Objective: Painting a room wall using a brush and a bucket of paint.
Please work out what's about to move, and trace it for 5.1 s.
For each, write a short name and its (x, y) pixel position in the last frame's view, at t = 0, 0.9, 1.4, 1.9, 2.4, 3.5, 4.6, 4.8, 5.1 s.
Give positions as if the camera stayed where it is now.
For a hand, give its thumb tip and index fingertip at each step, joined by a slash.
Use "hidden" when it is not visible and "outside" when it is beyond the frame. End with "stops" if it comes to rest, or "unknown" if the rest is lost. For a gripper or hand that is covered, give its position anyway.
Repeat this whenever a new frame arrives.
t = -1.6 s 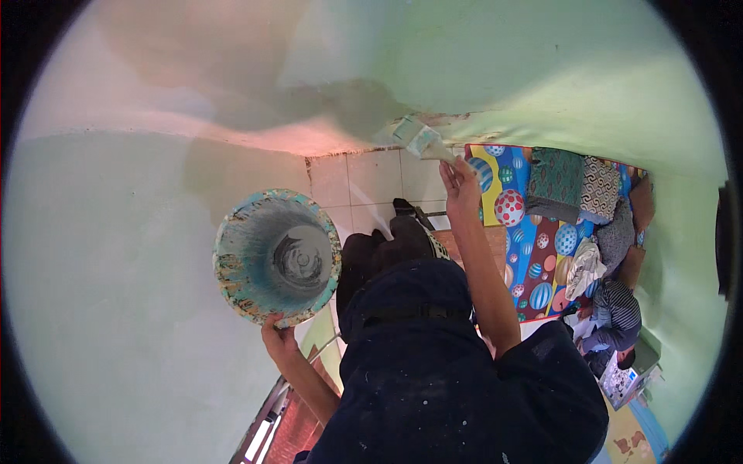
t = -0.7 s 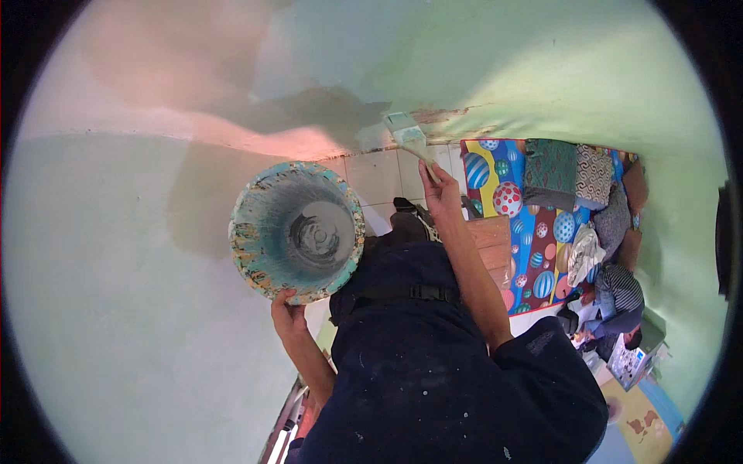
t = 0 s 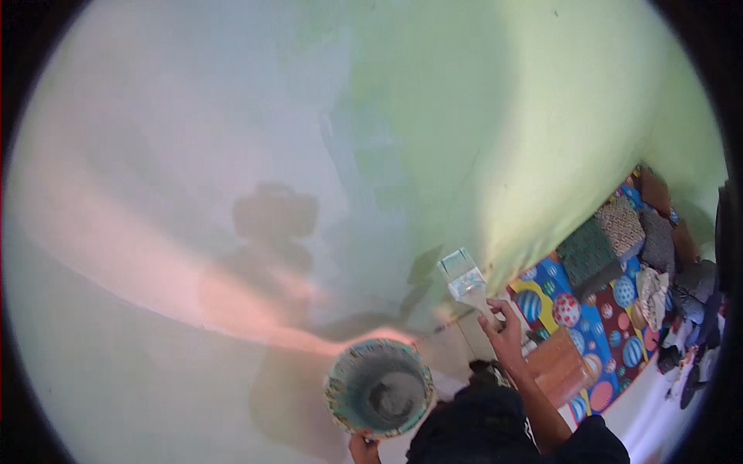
wide paintbrush: (469, 285) (378, 193) (391, 198) (380, 160) (391, 201) (409, 257) (397, 220) (394, 234) (425, 274)
right hand: (485, 319)/(490, 303) (420, 248)/(415, 213) (427, 247)/(425, 216) (429, 206)/(413, 214) (420, 243)/(412, 247) (422, 277)/(426, 288) (416, 252)/(417, 269) (414, 258)/(416, 276) (430, 283)/(430, 298)

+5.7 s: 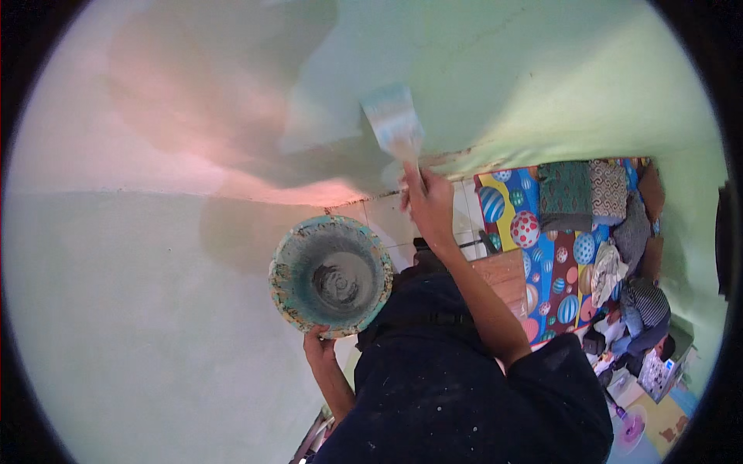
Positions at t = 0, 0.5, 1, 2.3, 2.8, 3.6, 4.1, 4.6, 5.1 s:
paint-stained teal bucket: (331, 276) (333, 274) (339, 261) (339, 268) (338, 264) (334, 267) (338, 266) (322, 265) (323, 266)
wide paintbrush: (398, 130) (390, 196) (350, 251) (361, 255) (424, 167) (496, 62) (459, 154) outside (446, 174)
right hand: (409, 169)/(406, 185) (409, 221)/(414, 230) (361, 259)/(365, 249) (382, 265)/(384, 254) (440, 224)/(448, 199) (504, 130)/(511, 111) (463, 170)/(468, 166) (471, 49)/(485, 34) (450, 188)/(458, 184)

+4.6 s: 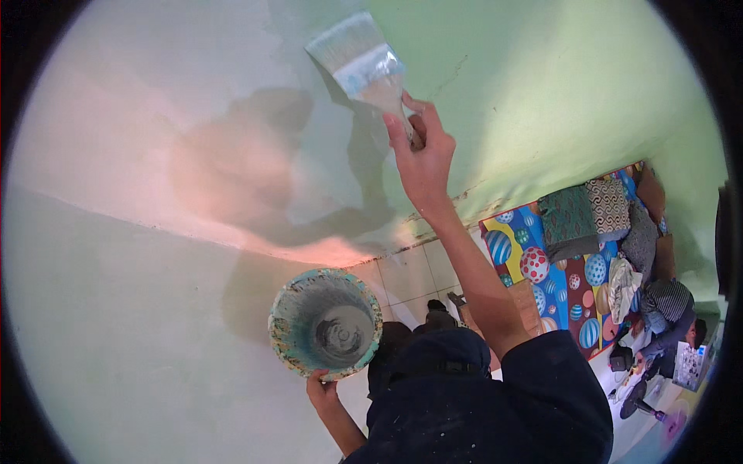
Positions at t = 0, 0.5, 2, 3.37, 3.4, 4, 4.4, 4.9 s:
wide paintbrush: (368, 71) (428, 232) (386, 94) (426, 238) (423, 236) (388, 194) (406, 233) (378, 204)
right hand: (397, 130)/(409, 109) (433, 245)/(441, 240) (395, 132)/(407, 126) (431, 247)/(440, 243) (429, 251)/(438, 247) (397, 220)/(399, 227) (414, 245)/(412, 253) (392, 228)/(398, 234)

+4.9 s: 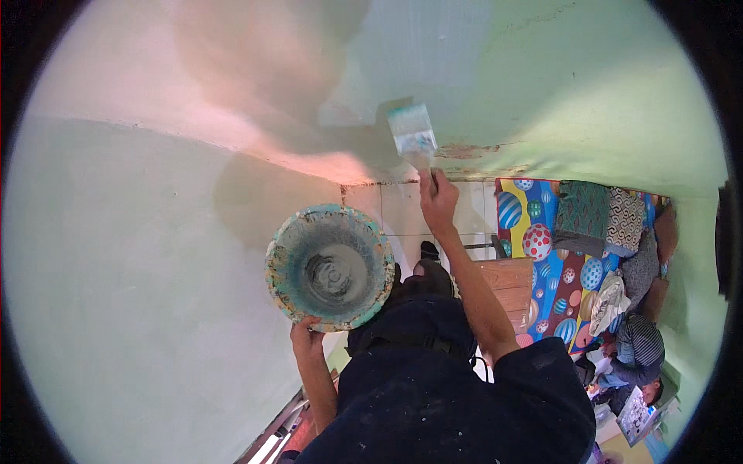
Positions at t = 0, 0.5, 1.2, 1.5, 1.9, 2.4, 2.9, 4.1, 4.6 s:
wide paintbrush: (416, 142) (427, 177) (323, 256) (329, 252) (339, 250) (331, 254) (331, 249) (323, 259) (331, 247)
right hand: (426, 174)/(430, 181) (431, 192)/(434, 203) (338, 259)/(338, 251) (338, 254)/(339, 246) (344, 249)/(346, 240) (336, 256)/(341, 248) (339, 253)/(344, 247) (327, 266)/(334, 258) (341, 254)/(342, 246)

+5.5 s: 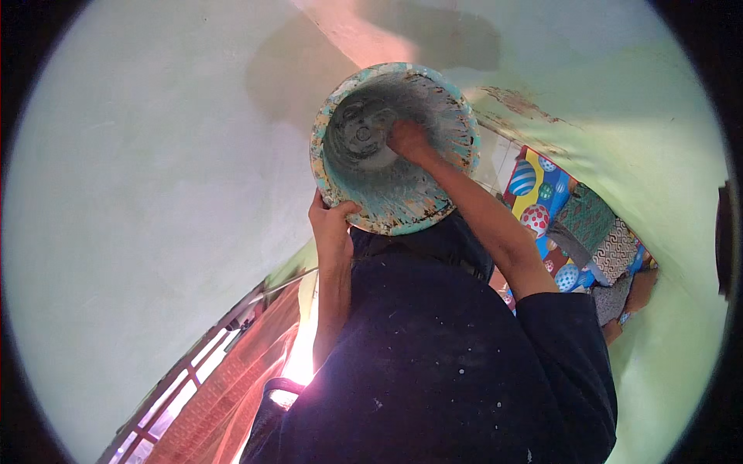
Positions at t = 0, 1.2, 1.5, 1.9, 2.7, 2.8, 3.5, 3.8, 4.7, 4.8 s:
paint-stained teal bucket: (395, 148) (402, 146) (388, 157) (369, 167) (355, 162) (356, 162) (362, 157) (355, 157) stops
wide paintbrush: (382, 131) (365, 133) (376, 149) (532, 127) (580, 82) (559, 90) (535, 83) (512, 114) (495, 50) (493, 43)
left hand: (358, 207)/(344, 179) (357, 205)/(343, 178) (346, 211)/(331, 184) (331, 214)/(321, 191) (320, 210)/(312, 192) (323, 208)/(316, 191) (327, 209)/(318, 188) (328, 211)/(317, 189) (334, 207)/(323, 197) (334, 209)/(323, 199)
right hand: (392, 139)/(397, 135) (368, 149)/(369, 145) (396, 179)/(405, 170) (519, 151)/(521, 157) (562, 107)/(562, 111) (548, 111)/(550, 116) (526, 106)/(530, 110) (504, 131)/(508, 136) (498, 82)/(499, 84) (493, 76)/(493, 79)

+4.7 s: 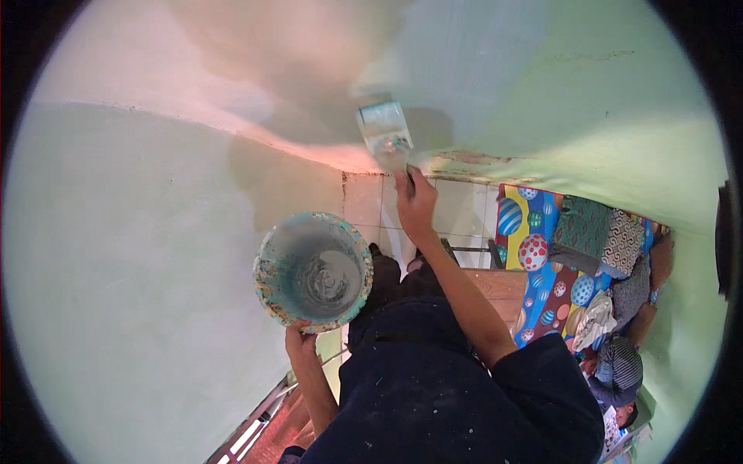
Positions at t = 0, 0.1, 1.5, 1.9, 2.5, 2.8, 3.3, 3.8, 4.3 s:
paint-stained teal bucket: (313, 273) (313, 274) (330, 252) (335, 253) stops
wide paintbrush: (389, 139) (389, 130) (356, 255) (329, 229) (341, 232) (339, 225) (342, 229) (341, 229) (342, 220)
left hand: (307, 321)/(299, 313) (307, 323)/(299, 314) (314, 306)/(299, 290) (319, 307)/(304, 287) stops
right hand: (400, 174)/(406, 172) (398, 165)/(403, 165) (383, 257)/(385, 246) (341, 236)/(337, 223) (355, 244)/(349, 231) (346, 231)/(342, 217) (353, 239)/(354, 227) (350, 239)/(352, 232) (352, 233)/(351, 222)

